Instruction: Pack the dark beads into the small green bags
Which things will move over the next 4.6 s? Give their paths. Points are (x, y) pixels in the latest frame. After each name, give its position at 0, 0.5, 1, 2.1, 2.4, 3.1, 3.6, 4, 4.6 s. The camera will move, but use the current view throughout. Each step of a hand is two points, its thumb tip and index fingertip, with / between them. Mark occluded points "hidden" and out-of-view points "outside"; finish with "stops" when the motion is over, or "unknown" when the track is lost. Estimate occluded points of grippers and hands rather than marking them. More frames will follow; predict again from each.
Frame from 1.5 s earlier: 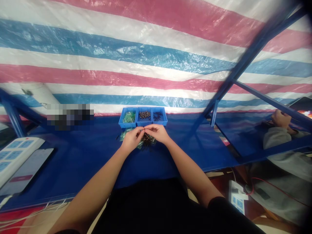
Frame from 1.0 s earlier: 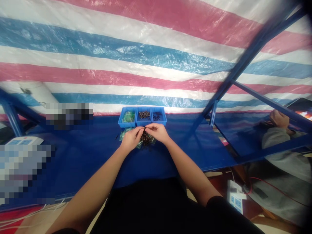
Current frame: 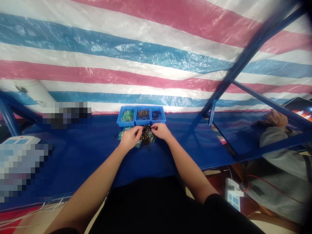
small dark bead piece: (150, 127) (146, 127) (146, 129) (144, 127) stops
right hand: (153, 130)/(151, 128) (149, 129)/(147, 128) (147, 131)/(144, 127) stops

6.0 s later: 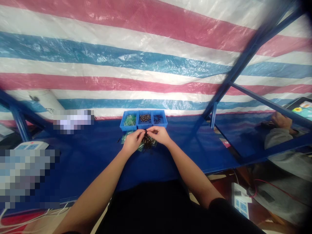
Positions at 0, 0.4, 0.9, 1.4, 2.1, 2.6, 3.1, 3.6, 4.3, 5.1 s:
small dark bead piece: (146, 131) (146, 131) (146, 131) (145, 131) (146, 130) (156, 122) hidden hidden hidden hidden
right hand: (149, 133)/(147, 131) (149, 133)/(147, 131) (149, 133)/(148, 131) (148, 133)/(147, 131) (148, 134)/(147, 131) (159, 122)/(161, 118) (167, 119)/(165, 119) (157, 133)/(154, 132) (152, 132)/(150, 133) (151, 141)/(149, 140)

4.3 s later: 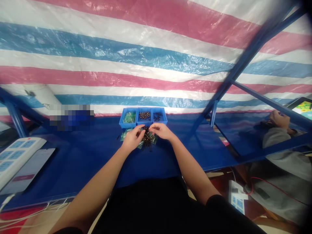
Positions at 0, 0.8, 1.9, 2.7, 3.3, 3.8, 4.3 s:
left hand: (144, 132)/(145, 127) (142, 131)/(142, 129) (154, 154)/(155, 129) (145, 133)/(147, 126) (143, 131)/(144, 131) stops
right hand: (151, 130)/(150, 130) (150, 139)/(148, 137) (148, 138)/(146, 137) (148, 129)/(148, 127) (147, 131)/(147, 128) stops

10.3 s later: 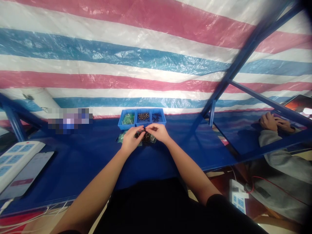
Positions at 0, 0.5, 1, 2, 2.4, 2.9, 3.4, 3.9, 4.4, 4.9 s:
small dark bead piece: (145, 129) (145, 129) (158, 119) hidden hidden hidden hidden hidden hidden hidden
left hand: (144, 133)/(143, 127) (142, 132)/(141, 126) (142, 132)/(142, 126) (142, 132)/(143, 127) (142, 132)/(143, 127) (146, 136)/(148, 132) (144, 135)/(145, 134) stops
right hand: (147, 130)/(146, 129) (147, 131)/(146, 129) (159, 120)/(159, 119) (160, 136)/(160, 133) (165, 135)/(164, 134) (149, 136)/(147, 135) (147, 135)/(146, 133) stops

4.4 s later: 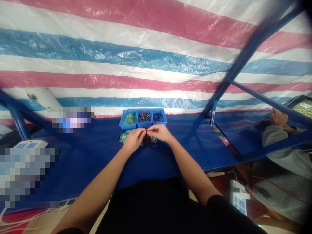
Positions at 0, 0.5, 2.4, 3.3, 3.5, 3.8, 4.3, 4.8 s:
right hand: (148, 133)/(147, 131) (148, 134)/(147, 131) (151, 141)/(150, 142) (147, 133)/(145, 130) stops

